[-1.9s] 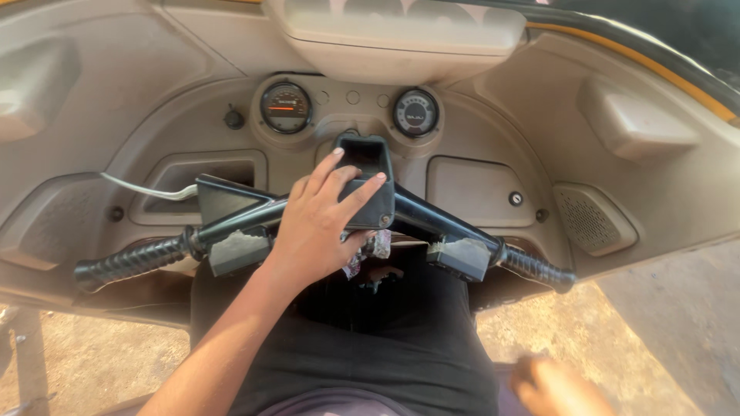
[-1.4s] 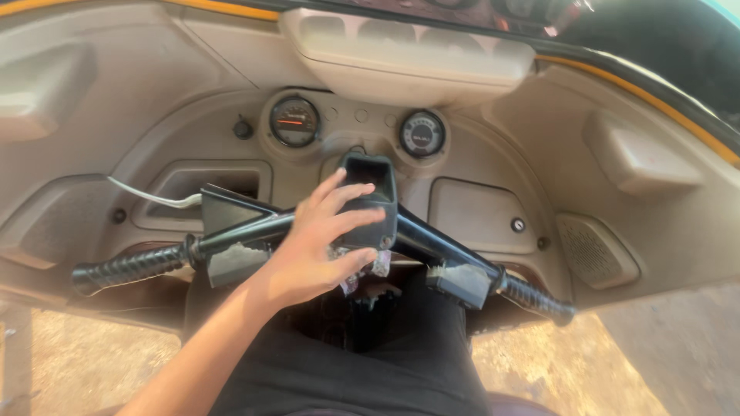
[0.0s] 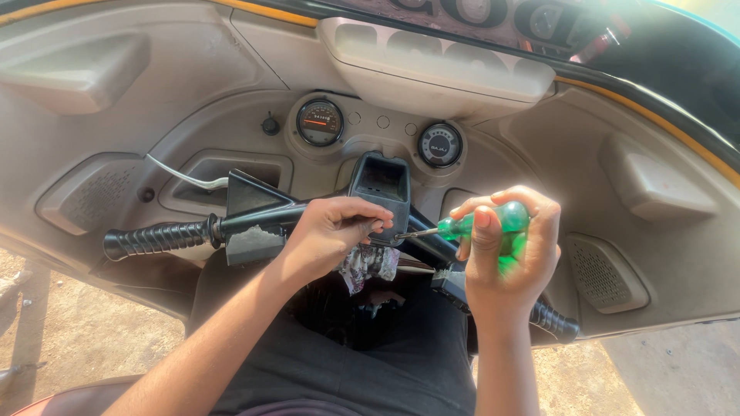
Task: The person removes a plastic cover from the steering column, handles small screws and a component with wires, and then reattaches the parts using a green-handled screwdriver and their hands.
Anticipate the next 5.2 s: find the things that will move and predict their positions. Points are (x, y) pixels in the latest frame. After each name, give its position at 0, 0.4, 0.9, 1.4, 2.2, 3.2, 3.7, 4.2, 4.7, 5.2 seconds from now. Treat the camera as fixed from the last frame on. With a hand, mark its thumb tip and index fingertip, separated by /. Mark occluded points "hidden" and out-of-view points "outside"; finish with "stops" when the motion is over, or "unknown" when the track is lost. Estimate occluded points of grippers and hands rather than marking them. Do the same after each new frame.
green-handled screwdriver: (480, 224) (468, 228) (468, 207) (445, 198) (461, 197) (469, 174) (450, 199) outside hidden hidden
left hand: (379, 225)/(392, 217) (371, 224)/(384, 217) (428, 243)/(433, 202) (432, 234)/(445, 194) (444, 228)/(460, 184) (452, 205)/(467, 183) (428, 202)/(444, 189) (160, 174)/(186, 158) (194, 227)/(213, 221) (185, 214)/(180, 219)
right hand: (481, 211)/(496, 203) (434, 224)/(481, 211) (427, 193)/(479, 208) (415, 208)/(463, 180) (439, 200)/(471, 181) (438, 154)/(498, 169) (420, 191)/(478, 186) (701, 373)/(703, 374) unknown

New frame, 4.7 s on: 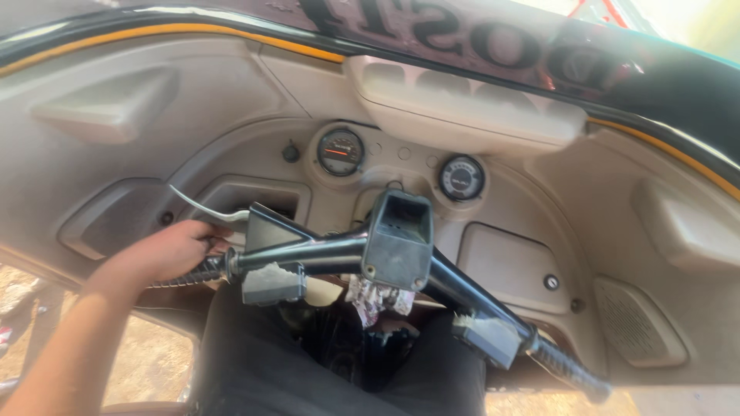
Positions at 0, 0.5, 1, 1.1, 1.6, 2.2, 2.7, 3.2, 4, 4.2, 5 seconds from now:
left hand: (204, 237)/(222, 230) (198, 226)/(192, 230) (188, 235)/(189, 235) (193, 229)/(193, 233) (200, 223)/(199, 230) (201, 226)/(197, 232) (201, 228)/(201, 223) (203, 227)/(205, 225) (200, 227)/(199, 217) stops

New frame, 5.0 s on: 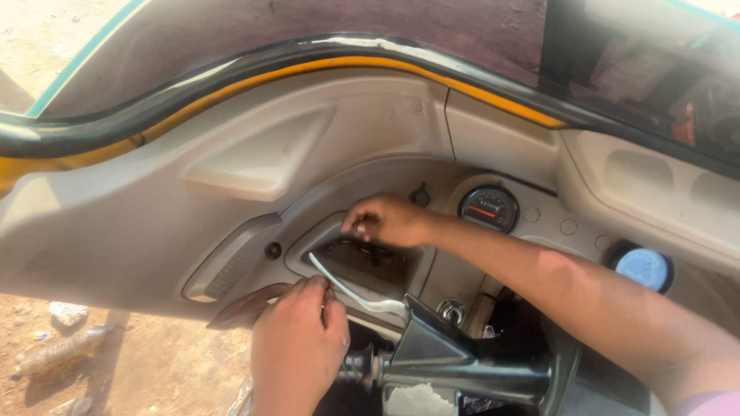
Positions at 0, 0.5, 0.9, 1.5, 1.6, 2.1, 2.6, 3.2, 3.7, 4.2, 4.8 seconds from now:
left hand: (329, 303)/(324, 283) (329, 302)/(321, 281) (330, 302)/(321, 280) (329, 300)/(325, 282) (330, 300)/(326, 283) (333, 301)/(345, 272) (350, 280)/(348, 270) (376, 259)/(372, 257) (382, 256)/(382, 252) (379, 255)/(378, 252) (374, 253)/(372, 247)
right hand: (362, 232)/(345, 233) (377, 220)/(364, 223) (354, 198)/(365, 221) (391, 266)/(377, 246) (390, 268)/(369, 240) (415, 254)/(380, 251) (412, 238)/(386, 244) (411, 240)/(389, 249) (403, 242)/(394, 248) (390, 240)/(396, 241) (383, 238)/(387, 234)

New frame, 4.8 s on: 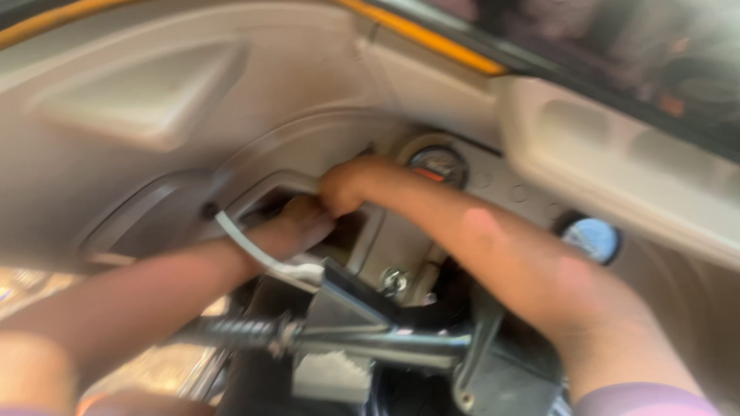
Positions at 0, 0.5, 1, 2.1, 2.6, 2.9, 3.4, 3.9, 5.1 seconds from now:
left hand: (325, 229)/(325, 224) (296, 248)/(283, 241) outside (428, 396)/(421, 394) (431, 353)/(420, 349) (425, 356)/(415, 354) (427, 353)/(418, 350) (425, 353)/(418, 350) (423, 362)/(416, 361)
right hand: (332, 213)/(339, 210) (344, 223)/(326, 227) (664, 354)/(628, 344) outside outside/(464, 412) outside/(467, 410) (453, 408)/(447, 392) outside outside

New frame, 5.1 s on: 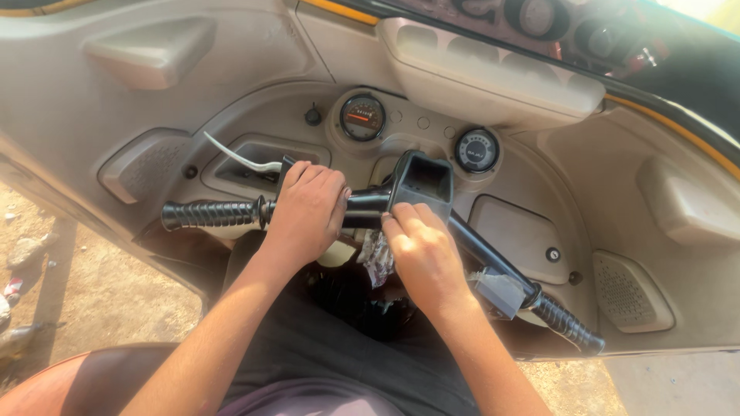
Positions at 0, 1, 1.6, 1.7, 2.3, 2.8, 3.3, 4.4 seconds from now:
small metal screw: hidden hidden hidden hidden hidden (431, 197) (463, 148) (424, 151)
left hand: (346, 191)/(342, 193) (350, 190)/(346, 190) (347, 191)/(343, 190) (347, 191)/(343, 190) (355, 198)/(352, 198) (437, 207)/(431, 225) (440, 167)/(427, 143) (420, 170)/(420, 157)
right hand: (395, 238)/(386, 218) (396, 221)/(398, 214) (386, 220)/(402, 221) (384, 225)/(403, 212) (409, 231)/(418, 221) (423, 224)/(424, 205) (472, 147)/(475, 140) (432, 158)/(427, 151)

